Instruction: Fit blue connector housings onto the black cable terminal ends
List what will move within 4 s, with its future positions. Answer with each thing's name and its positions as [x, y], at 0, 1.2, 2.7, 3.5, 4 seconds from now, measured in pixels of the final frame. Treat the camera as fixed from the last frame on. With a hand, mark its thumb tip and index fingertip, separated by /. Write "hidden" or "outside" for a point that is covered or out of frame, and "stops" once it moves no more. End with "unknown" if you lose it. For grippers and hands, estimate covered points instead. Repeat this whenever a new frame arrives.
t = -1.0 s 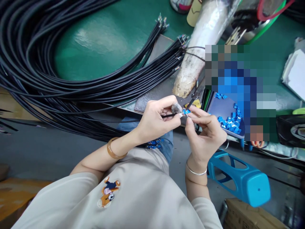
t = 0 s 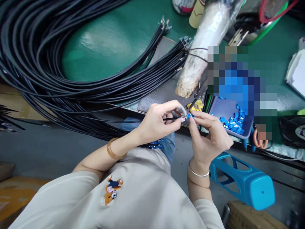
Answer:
black cable with stripped end: [169, 119] [163, 123] [165, 116] [167, 112] [167, 112]
left hand: [182, 121]/[183, 117] [182, 121]/[175, 127] [186, 118]/[179, 121] [187, 114]/[182, 116] [188, 114]/[180, 116]
right hand: [191, 120]/[192, 121] [217, 130]/[226, 124] [188, 124]/[192, 126] [190, 120]/[193, 122] [191, 120]/[195, 123]

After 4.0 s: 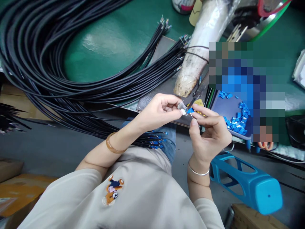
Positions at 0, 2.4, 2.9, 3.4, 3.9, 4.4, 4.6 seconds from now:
black cable with stripped end: hidden hidden hidden hidden hidden [163, 97] [171, 106]
thin silver solder wire: [192, 116] [202, 120] [195, 138] [199, 134] [238, 141] hidden hidden
right hand: [190, 120]/[194, 123] [200, 134]/[200, 136] [191, 146]/[190, 144] [198, 140]/[197, 138] [213, 154]/[212, 153] [244, 116]/[244, 120] [236, 115]/[239, 118]

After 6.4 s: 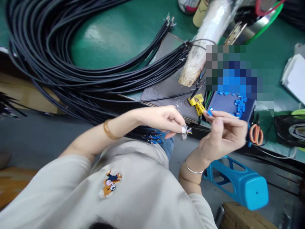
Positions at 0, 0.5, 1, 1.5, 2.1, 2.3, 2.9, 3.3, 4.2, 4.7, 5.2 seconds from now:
black cable with stripped end: [172, 130] [168, 124] [165, 117] [169, 116] [169, 114] [169, 114] [170, 115] [168, 111] [172, 104] [172, 100] [172, 101]
small blue connector: [210, 113] [229, 124] [192, 118] [192, 107] [191, 112] [196, 111] [189, 115] [196, 112] [191, 103] [191, 100] [188, 101]
thin silver solder wire: hidden [219, 126] [208, 112] [198, 100] hidden hidden hidden hidden hidden hidden hidden
left hand: [186, 137]/[177, 137] [189, 118]/[182, 129] [185, 117]/[177, 116] [186, 121]/[180, 120] [182, 115]/[180, 119] [182, 115]/[181, 118] [181, 117]/[180, 119] [186, 115]/[178, 118] [187, 105]/[182, 110] [186, 102]/[184, 106] [185, 103]/[183, 108]
right hand: [215, 117]/[218, 120] [236, 134]/[238, 134] [189, 123]/[190, 122] [193, 116]/[193, 118] [195, 116]/[196, 117] [200, 115]/[201, 117] [193, 118]/[194, 118] [194, 116]/[196, 116] [189, 111]/[189, 112] stops

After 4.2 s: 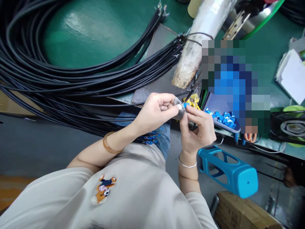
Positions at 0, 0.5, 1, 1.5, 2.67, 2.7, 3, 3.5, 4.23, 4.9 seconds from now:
black cable with stripped end: [166, 107] [166, 103] [165, 103] [166, 107] [166, 108] [166, 107] [166, 110] [165, 118] [166, 111] [168, 108]
small blue connector: [186, 106] [186, 103] [183, 103] [186, 104] [185, 104] [185, 104] [186, 108] [182, 115] [184, 108] [187, 104]
left hand: [182, 108]/[176, 113] [181, 104]/[179, 109] [179, 106]/[177, 111] [178, 106]/[176, 112] [181, 106]/[174, 110] [181, 106]/[174, 110] [181, 112]/[175, 113] [178, 121]/[172, 121] [178, 109]/[175, 114] [182, 106]/[176, 111]
right hand: [184, 114]/[184, 115] [184, 112]/[185, 113] [183, 112]/[184, 114] [182, 113]/[185, 115] [182, 111]/[184, 112] [182, 111]/[184, 112] [189, 112]/[190, 113] [187, 115]/[187, 116] [183, 114]/[184, 112] [185, 111]/[185, 110]

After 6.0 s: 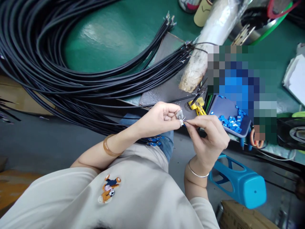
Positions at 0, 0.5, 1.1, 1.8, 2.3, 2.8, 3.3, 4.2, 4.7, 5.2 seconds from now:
black cable with stripped end: [169, 119] [168, 120] [169, 121] [169, 119] [169, 119] [170, 116] [170, 115] [175, 109] [173, 110] [172, 111]
small blue connector: [184, 120] [184, 120] [185, 121] [187, 122] [188, 120] [187, 116] [188, 115] [189, 110] stops
left hand: [182, 126]/[172, 123] [181, 125]/[177, 124] [181, 127]/[176, 126] [183, 124]/[178, 124] [185, 121]/[179, 123] [182, 117]/[182, 119] [181, 116]/[182, 119] [186, 110]/[181, 114] [185, 109]/[179, 113] [185, 113]/[179, 116]
right hand: [188, 122]/[186, 123] [189, 123]/[186, 118] [189, 124]/[187, 121] [187, 126]/[185, 122] [205, 126]/[213, 125] [187, 121]/[189, 121] [187, 119]/[189, 121] [190, 114]/[191, 116] [189, 114]/[189, 116] [189, 116]/[190, 116]

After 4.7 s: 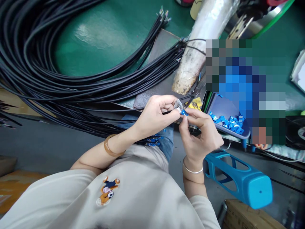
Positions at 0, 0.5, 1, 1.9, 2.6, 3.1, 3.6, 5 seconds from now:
black cable with stripped end: [167, 113] [166, 114] [170, 109] [171, 107] [170, 108] [167, 110] [162, 117] [160, 124]
small blue connector: [183, 113] [185, 114] [188, 109] [189, 111] [188, 111] [185, 113] [186, 117] [185, 125]
left hand: [180, 111]/[174, 116] [180, 116]/[174, 119] [180, 113]/[177, 115] [183, 112]/[179, 115] [182, 113]/[179, 115] [180, 115]/[175, 118] [180, 120]/[172, 123] [176, 127]/[176, 128]
right hand: [185, 117]/[184, 120] [184, 119]/[185, 119] [186, 116]/[187, 116] [188, 118]/[189, 118] [189, 117]/[188, 118] [186, 118]/[186, 121] [187, 121]/[189, 124] [189, 123]/[190, 125]

